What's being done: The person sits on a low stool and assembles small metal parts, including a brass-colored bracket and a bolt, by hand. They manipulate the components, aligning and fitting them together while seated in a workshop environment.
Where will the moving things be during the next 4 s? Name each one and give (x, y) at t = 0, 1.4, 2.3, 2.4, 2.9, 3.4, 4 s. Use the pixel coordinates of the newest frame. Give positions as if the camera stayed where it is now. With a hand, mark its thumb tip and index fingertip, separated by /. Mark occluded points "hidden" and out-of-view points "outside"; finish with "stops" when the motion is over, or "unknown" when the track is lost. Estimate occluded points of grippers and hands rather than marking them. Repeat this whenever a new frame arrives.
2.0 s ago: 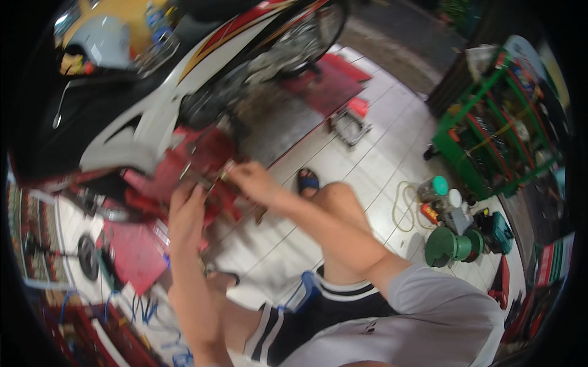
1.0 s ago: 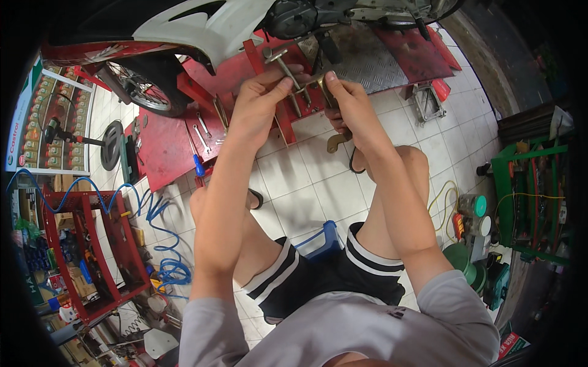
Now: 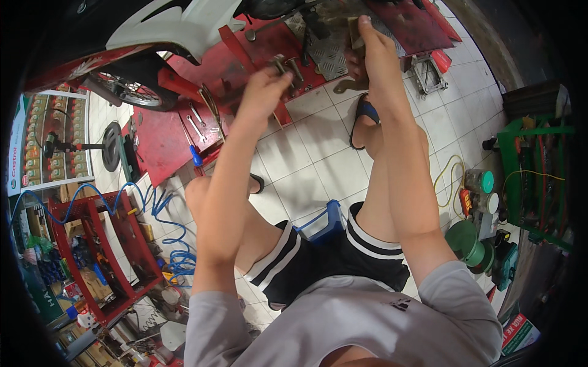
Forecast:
brass-colored angled bracket: (355, 53) (349, 63) (265, 99) (218, 134) (210, 130) (217, 121) (212, 125)
left hand: (292, 75)/(295, 77) (329, 69)/(350, 81) (201, 79)/(205, 81) (195, 83)/(199, 84) (206, 78)/(208, 75) (204, 78)/(204, 75) (225, 102)/(222, 95)
right hand: (359, 20)/(345, 42) (336, 23)/(346, 35) (242, 105)/(246, 90) (225, 132)/(225, 121) (207, 122)/(209, 123) (212, 117)/(214, 118) (230, 153)/(228, 149)

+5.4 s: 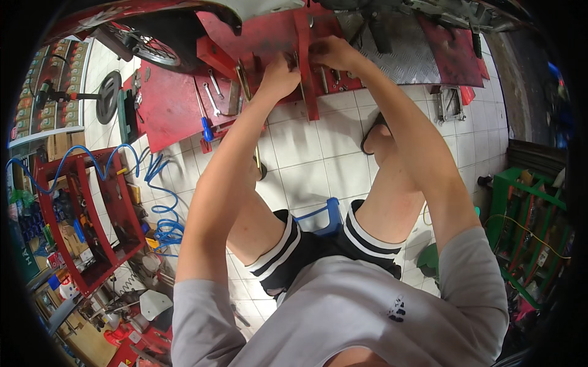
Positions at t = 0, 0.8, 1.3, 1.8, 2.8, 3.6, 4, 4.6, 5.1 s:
curved brass plate: (300, 84) (305, 99) (306, 111) stops
left hand: (300, 67)/(289, 58) (310, 75)/(293, 56) (304, 80)/(291, 55) (306, 78)/(299, 61) (304, 77)/(299, 63) (305, 79)/(293, 59) (306, 78)/(294, 58) (305, 78)/(298, 61) (304, 76)/(303, 65)
right hand: (311, 55)/(310, 51) (308, 51)/(308, 48) (308, 51)/(309, 49) (308, 48)/(308, 52) (314, 39)/(308, 47) (312, 37)/(309, 46) (311, 38)/(308, 47) (306, 48)/(303, 49) (306, 48)/(304, 50)

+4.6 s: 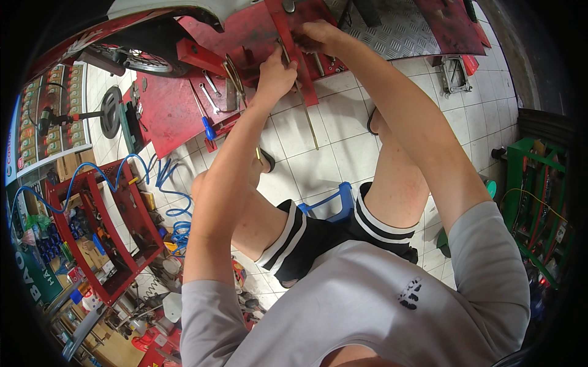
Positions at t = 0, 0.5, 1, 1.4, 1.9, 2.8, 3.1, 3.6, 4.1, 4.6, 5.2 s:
curved brass plate: (300, 93) (301, 93) (300, 93) (301, 94) (302, 93) (302, 94) (305, 93) (308, 93) (308, 89) (280, 93) (311, 117)
left hand: (295, 63)/(285, 47) (294, 61)/(291, 51) (294, 62)/(290, 54) (295, 62)/(291, 51) (295, 61)/(290, 50) (295, 60)/(292, 50) (297, 60)/(293, 52) (296, 58)/(294, 48) (292, 58)/(285, 41) (274, 66)/(261, 46) (290, 80)/(279, 57)
right hand: (292, 33)/(289, 35) (292, 34)/(291, 35) (291, 34)/(289, 34) (294, 33)/(291, 36) (295, 35)/(291, 33) (295, 34)/(293, 35) (318, 43)/(317, 42) (343, 53)/(344, 55) (301, 36)/(297, 36) (298, 54)/(302, 55) (289, 86)/(290, 106)

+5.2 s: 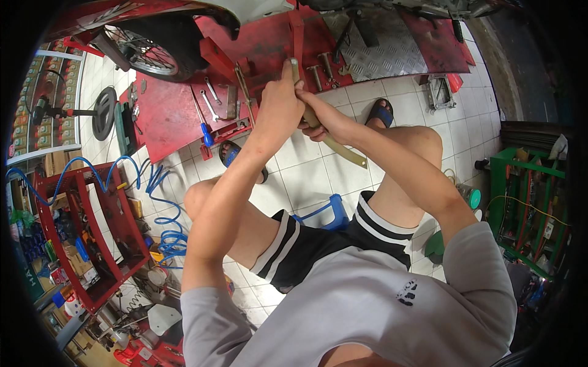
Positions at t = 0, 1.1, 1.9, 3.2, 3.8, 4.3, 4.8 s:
curved brass plate: (315, 124) (347, 84) (415, 113) (436, 108) stops
small steel bolt: hidden (332, 62) (319, 76) (321, 81) (321, 83) (322, 83) (318, 80)
left hand: (299, 89)/(289, 68) (328, 66)/(326, 58) (326, 75)/(323, 71) (324, 83)/(323, 78) (325, 85)/(322, 80) (326, 84)/(324, 79) (321, 80)/(320, 76)
right hand: (297, 95)/(297, 113) (353, 96)/(351, 92) (358, 71)/(359, 70) (380, 70)/(377, 66) (383, 70)/(380, 66) stops

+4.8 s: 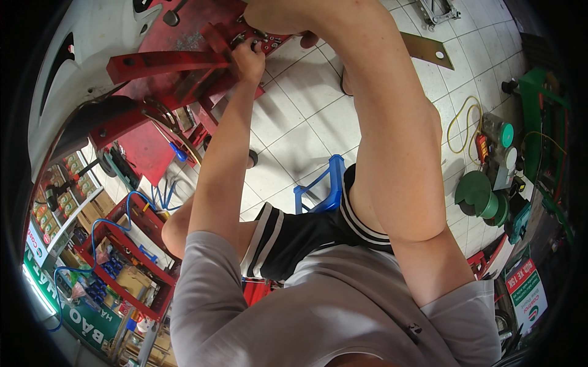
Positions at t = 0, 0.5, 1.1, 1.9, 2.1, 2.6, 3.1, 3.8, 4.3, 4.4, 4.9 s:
curved brass plate: (412, 46) (417, 46) (412, 39) (224, 45) (221, 125) (183, 246) (158, 144) (167, 120) (161, 138) stops
left hand: (259, 43)/(256, 38) (264, 41)/(258, 37) (266, 46)/(262, 38) (256, 73)/(242, 55) (224, 100)/(193, 75) (199, 247)/(204, 246) (168, 136)/(173, 141) (181, 126)/(180, 128) (190, 121)/(204, 119) (192, 123)/(214, 120) (194, 122)/(203, 122)
right hand: (269, 28)/(275, 11) (278, 27)/(282, 10) (279, 37)/(285, 23) (279, 39)/(292, 34) (280, 102)/(288, 89) (214, 183)/(188, 180) (247, 127)/(239, 113) (251, 110)/(246, 98) (254, 105)/(248, 90) (246, 110)/(241, 93) (214, 127)/(208, 112)

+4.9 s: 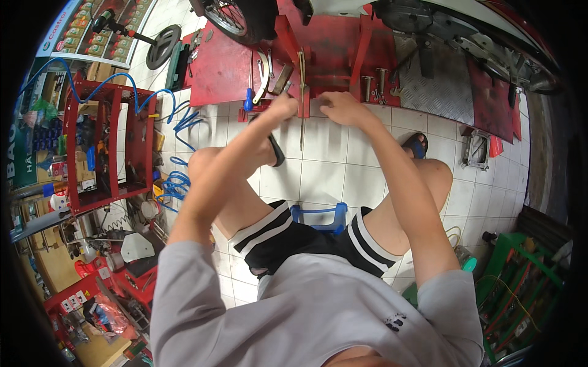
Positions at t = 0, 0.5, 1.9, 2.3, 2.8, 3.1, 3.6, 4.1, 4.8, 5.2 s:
left hand: (300, 94)/(300, 101) (300, 90)/(299, 87) (300, 89)/(301, 88) (300, 91)/(303, 89) (300, 84)/(300, 96) (299, 84)/(301, 94) (302, 91)/(305, 94) (303, 88)/(305, 89) (301, 82)/(301, 99) (302, 93)/(305, 89)
right hand: (324, 110)/(322, 98) (303, 106)/(309, 90) (303, 104)/(310, 93) (303, 107)/(309, 96) stops

